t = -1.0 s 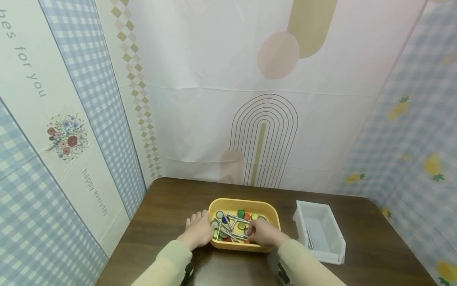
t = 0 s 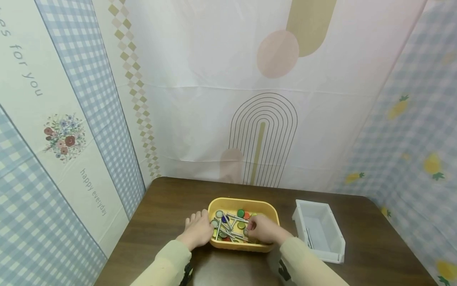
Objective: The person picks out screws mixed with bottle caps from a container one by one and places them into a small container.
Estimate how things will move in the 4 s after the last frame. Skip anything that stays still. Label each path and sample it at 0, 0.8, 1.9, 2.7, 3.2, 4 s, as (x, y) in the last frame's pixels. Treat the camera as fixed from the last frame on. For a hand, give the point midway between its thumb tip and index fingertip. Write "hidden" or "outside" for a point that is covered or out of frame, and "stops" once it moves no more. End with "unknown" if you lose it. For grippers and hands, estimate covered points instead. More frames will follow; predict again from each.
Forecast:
silver screw: (244, 233) (257, 215) (299, 203) (310, 223) (308, 230) (310, 235)
right hand: (250, 232) (258, 217) (295, 202) (311, 223) stops

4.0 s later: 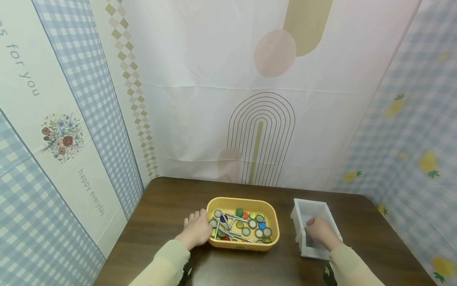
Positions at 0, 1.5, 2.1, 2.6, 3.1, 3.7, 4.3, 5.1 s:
silver screw: (308, 234) (320, 236) stops
silver screw: (226, 218) (226, 218) (225, 221) (225, 219) (242, 208) (263, 207) (282, 210) (305, 214)
right hand: (309, 224) (230, 218) (230, 219) (231, 219) (245, 212) (263, 208) (283, 208) (305, 213)

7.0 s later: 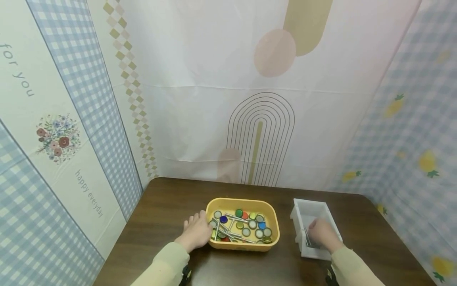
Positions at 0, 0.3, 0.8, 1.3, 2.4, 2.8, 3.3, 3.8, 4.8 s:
silver screw: (231, 226) (231, 226) (231, 226) (231, 226) (230, 225) (229, 224) (229, 222) (236, 217) (270, 216)
right hand: (313, 230) (307, 214) (258, 205) (236, 220) (236, 220) (235, 222) (235, 222) (237, 217) (270, 211)

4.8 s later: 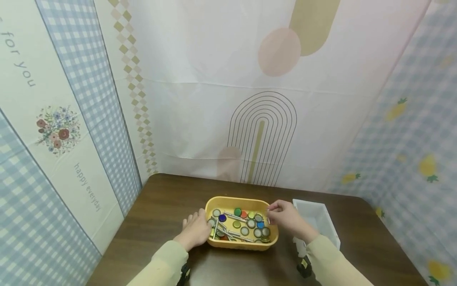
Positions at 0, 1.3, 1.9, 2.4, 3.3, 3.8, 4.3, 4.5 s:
silver screw: (269, 216) (302, 215) (305, 233) (305, 236) (309, 238) stops
right hand: (269, 212) (303, 210) (309, 230) (307, 232) (307, 221) (270, 204) (235, 210) (235, 212)

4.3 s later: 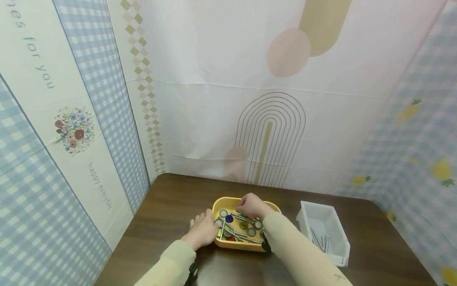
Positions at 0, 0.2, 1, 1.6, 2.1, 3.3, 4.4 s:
silver screw: (241, 217) (241, 217) (238, 217) (237, 216) (238, 213) (265, 209) (316, 219)
right hand: (242, 211) (242, 213) (240, 218) (240, 216) (238, 217) (264, 207) (316, 218)

